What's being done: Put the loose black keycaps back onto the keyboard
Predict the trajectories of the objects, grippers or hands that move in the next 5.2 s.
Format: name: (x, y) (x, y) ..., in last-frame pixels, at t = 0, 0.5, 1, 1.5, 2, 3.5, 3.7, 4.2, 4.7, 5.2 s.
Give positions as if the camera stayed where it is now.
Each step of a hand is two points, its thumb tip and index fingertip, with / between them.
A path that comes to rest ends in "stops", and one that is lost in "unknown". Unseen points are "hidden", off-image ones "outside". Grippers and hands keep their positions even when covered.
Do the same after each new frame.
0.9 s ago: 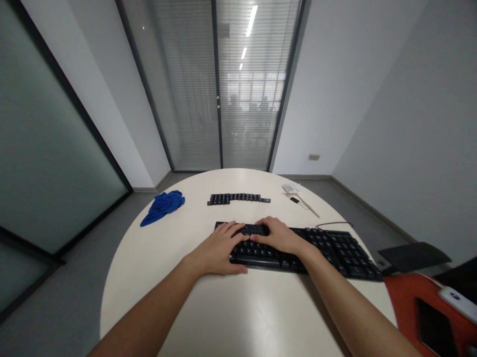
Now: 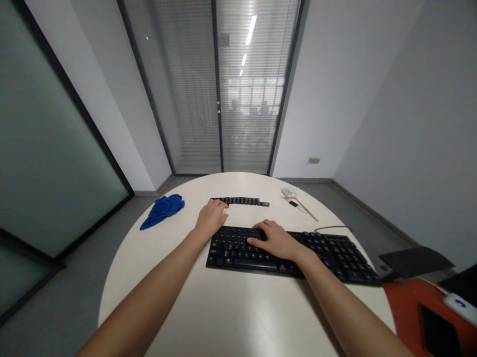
small black keycap: (227, 205) (228, 205) (234, 210) (243, 236) (242, 239) stops
left hand: (225, 215)/(228, 210) (226, 209)/(231, 204) (233, 213)/(238, 210) (240, 237)/(244, 234) (239, 241)/(244, 238) (237, 232)/(237, 224) (238, 235)/(235, 224) (239, 236)/(236, 225) (238, 233)/(236, 225) (222, 215)/(225, 207)

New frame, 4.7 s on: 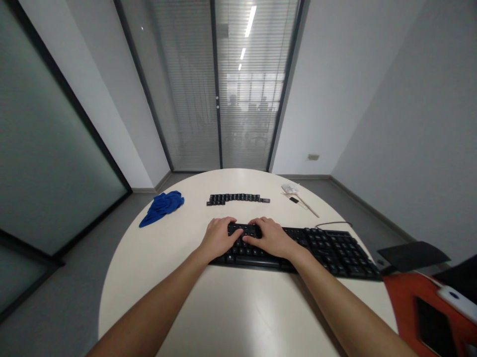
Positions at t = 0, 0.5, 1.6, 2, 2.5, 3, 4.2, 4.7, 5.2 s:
small black keycap: (222, 202) (222, 202) (234, 212) (236, 230) (238, 235) stops
left hand: (239, 230)/(237, 221) (223, 211)/(226, 204) (232, 214)/(238, 214) (233, 232)/(239, 231) (235, 237)/(240, 236) (237, 237)/(244, 243) (233, 226)/(234, 220) (234, 231)/(230, 221) (233, 233)/(230, 220)

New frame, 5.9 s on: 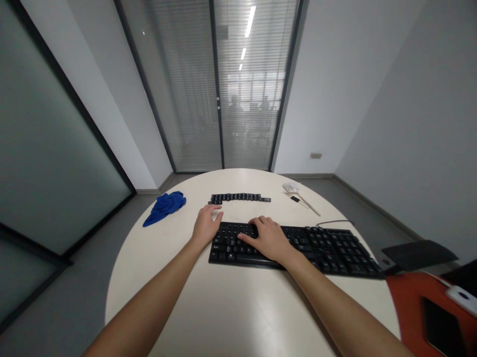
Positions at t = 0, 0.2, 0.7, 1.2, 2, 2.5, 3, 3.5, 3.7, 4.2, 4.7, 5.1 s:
small black keycap: (220, 202) (220, 202) (222, 203) (228, 211) (231, 232) (233, 234) (234, 233) (233, 235) (233, 234) (232, 235) (233, 235) (228, 239)
left hand: (220, 212)/(222, 208) (218, 209)/(223, 203) (221, 206)/(226, 201) (227, 212)/(231, 206) (230, 235)/(234, 230) (231, 236)/(237, 233) (232, 232)/(235, 229) (231, 232)/(233, 225) (231, 231)/(232, 224) (232, 231)/(233, 223) (231, 233)/(234, 225) (227, 227)/(232, 224)
right hand: (240, 235)/(250, 226) (240, 234)/(251, 225) (240, 235)/(250, 226) (240, 235)/(250, 225) (241, 235)/(251, 226) (241, 235)/(250, 226) (241, 235)/(247, 225) (243, 241)/(233, 239) (243, 241)/(233, 239) (241, 239)/(232, 238) (241, 240)/(232, 240) (237, 244)/(227, 240)

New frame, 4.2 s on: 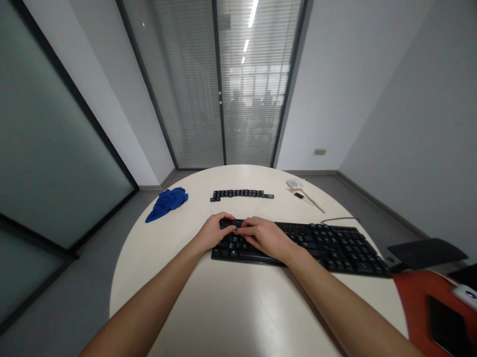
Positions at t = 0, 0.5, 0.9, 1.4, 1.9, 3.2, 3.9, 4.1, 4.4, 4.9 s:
left hand: (234, 227)/(235, 220) (234, 229)/(236, 222) (229, 223)/(234, 220) (229, 223)/(234, 220) (230, 223)/(234, 220) (229, 223)/(234, 221) (229, 223)/(234, 221) (229, 223)/(233, 221) (224, 216)/(228, 214) (214, 207)/(217, 200)
right hand: (244, 235)/(234, 235) (244, 236)/(235, 236) (239, 240)/(229, 236) (238, 245)/(229, 241) (235, 246)/(229, 246) (237, 239)/(230, 234) (234, 240)/(228, 241) (232, 240)/(227, 240) (236, 244)/(229, 242) (238, 241)/(231, 235)

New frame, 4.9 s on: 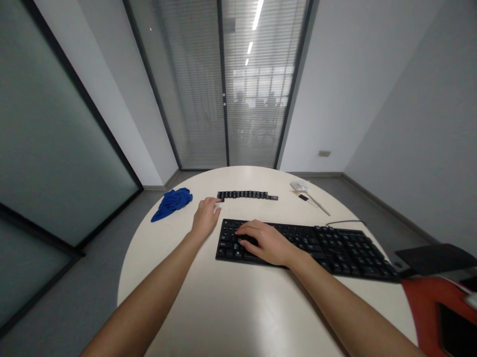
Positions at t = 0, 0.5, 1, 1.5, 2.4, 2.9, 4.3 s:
small black keycap: (222, 199) (225, 198) (225, 203) (230, 219) (234, 231) stops
left hand: (218, 208)/(221, 201) (222, 204)/(228, 197) (224, 206)/(230, 201) (230, 221)/(233, 217) (232, 234)/(239, 229) (229, 233)/(234, 227) (230, 233)/(237, 223)

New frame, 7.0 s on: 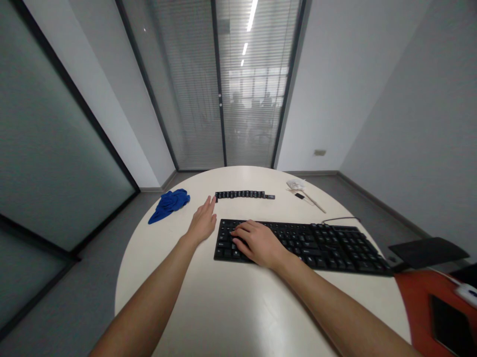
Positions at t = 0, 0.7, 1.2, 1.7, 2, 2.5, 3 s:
wider black keycap: (215, 200) (215, 202) (218, 213) (223, 226) (224, 230) stops
left hand: (213, 215)/(214, 197) (215, 211)/(217, 202) (217, 214)/(219, 211) (221, 229)/(225, 227) (223, 234)/(227, 231) stops

